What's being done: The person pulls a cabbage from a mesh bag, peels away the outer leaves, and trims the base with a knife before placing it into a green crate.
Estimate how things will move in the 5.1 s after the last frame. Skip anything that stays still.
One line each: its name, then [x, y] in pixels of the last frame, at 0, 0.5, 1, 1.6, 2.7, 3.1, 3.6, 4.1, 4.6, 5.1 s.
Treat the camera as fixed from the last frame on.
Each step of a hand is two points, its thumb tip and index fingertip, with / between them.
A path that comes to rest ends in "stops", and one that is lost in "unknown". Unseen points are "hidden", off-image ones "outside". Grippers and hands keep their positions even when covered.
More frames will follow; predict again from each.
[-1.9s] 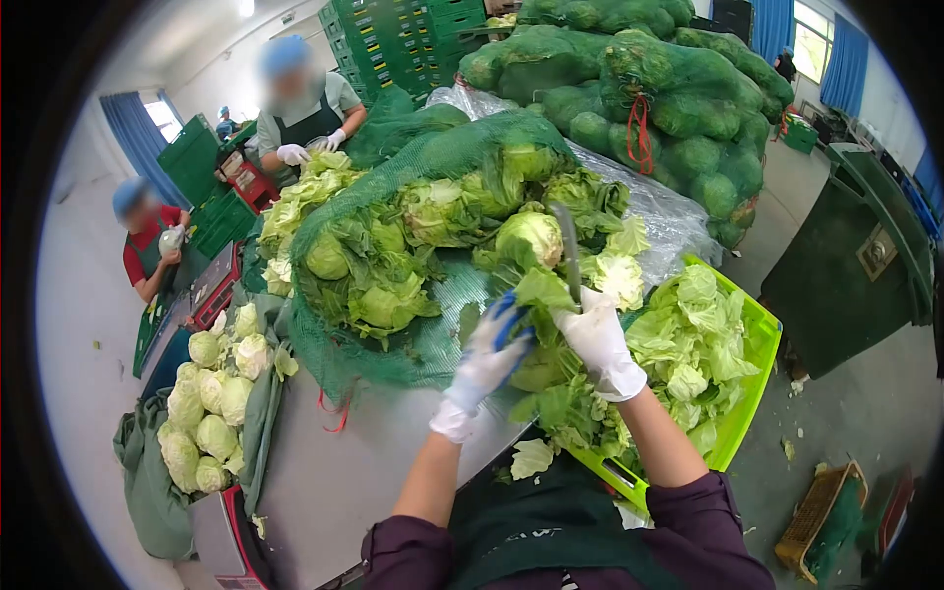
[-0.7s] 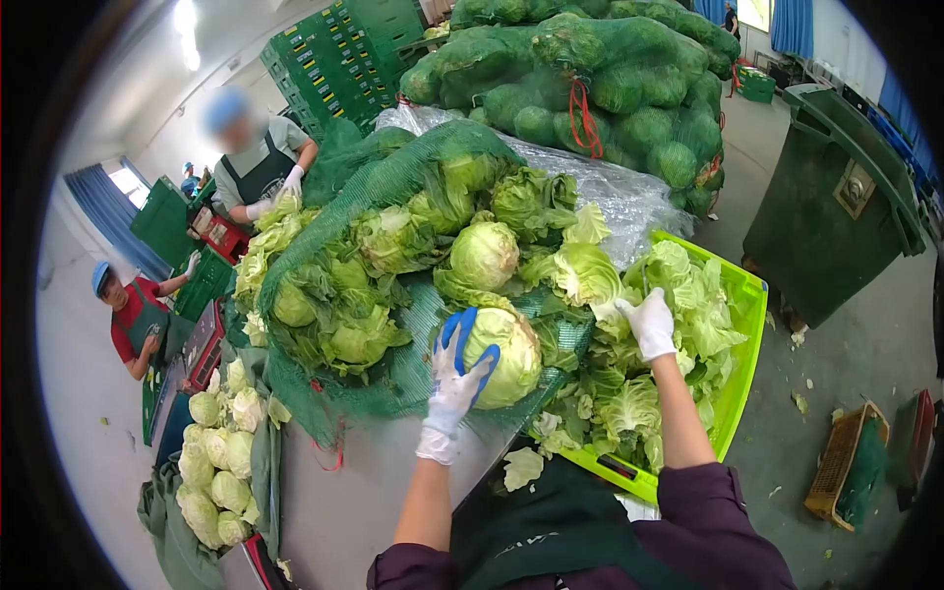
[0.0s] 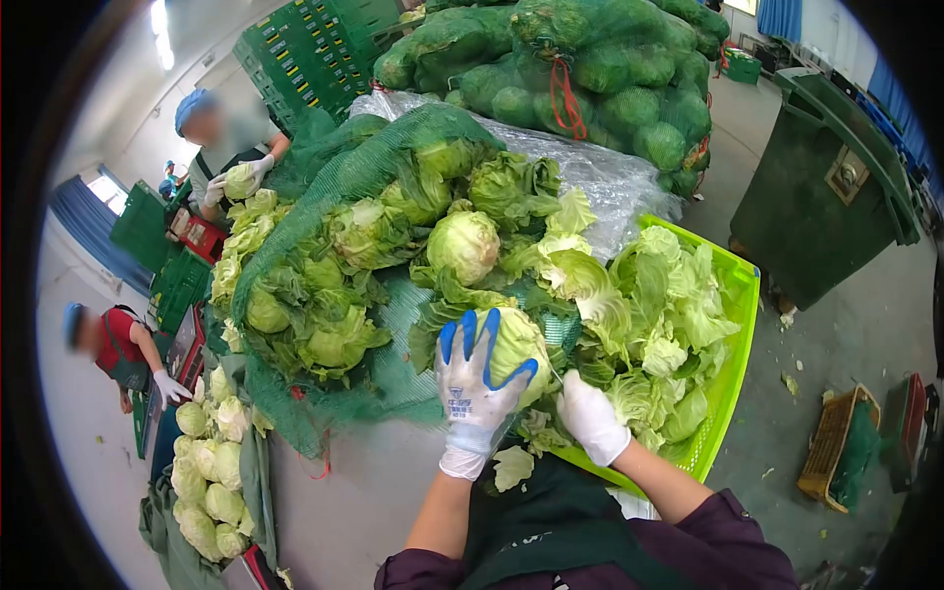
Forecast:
pale green cabbage: [501, 355] [461, 323] [459, 337] [453, 364] [497, 372] [503, 379] [477, 384] [486, 378] [483, 379] [494, 367]
curved trimming knife: hidden hidden hidden [516, 323] [529, 368] [551, 306] [545, 312] [538, 318] [537, 325] [531, 296]
left hand: [529, 366]/[491, 315] [437, 282]/[440, 273] [444, 297]/[437, 283] [420, 359]/[409, 324] [485, 353]/[452, 321] [487, 374]/[456, 344] [453, 380]/[423, 362] [462, 381]/[433, 357] [458, 374]/[434, 351] [461, 410]/[444, 388]
right hand: [563, 391]/[568, 388] [526, 335]/[526, 332] [532, 345]/[534, 342] [519, 360]/[520, 337] [536, 384]/[557, 356] [553, 323]/[565, 328] [520, 377]/[543, 344] [551, 340]/[558, 338] [540, 346]/[543, 345] [519, 342]/[523, 318]

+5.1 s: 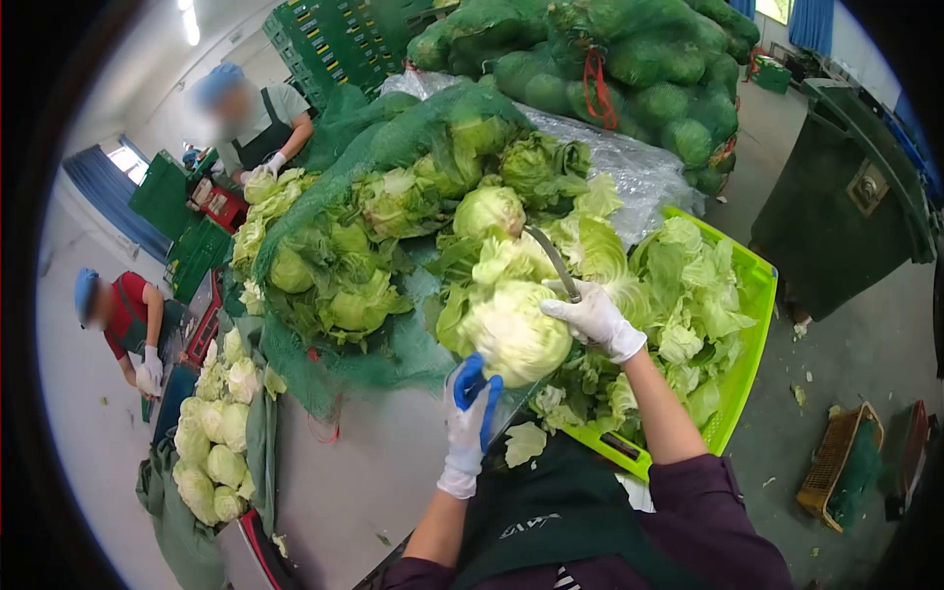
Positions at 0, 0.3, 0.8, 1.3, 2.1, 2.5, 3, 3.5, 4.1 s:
pale green cabbage: [516, 333] [549, 333] [561, 340] [536, 329] [569, 313] [568, 320] [522, 335] [478, 346] [503, 342]
curved trimming knife: [558, 267] [590, 294] [587, 285] [585, 277] [585, 304] [594, 271] [567, 288] [595, 273] [541, 317]
left hand: [481, 374]/[466, 351] [524, 321]/[509, 294] [547, 344]/[534, 325] [525, 352]/[493, 320] [585, 321]/[560, 281] [583, 320]/[557, 281] [545, 325]/[536, 299] [450, 322]/[463, 306] [497, 316]/[494, 293]
right hand: [543, 309]/[548, 290] [589, 315]/[594, 289] [606, 282]/[616, 305] [574, 306]/[574, 311] [597, 320]/[625, 297] [601, 279]/[610, 305] [564, 308]/[578, 332] [580, 299]/[591, 311] [541, 347]/[553, 318]

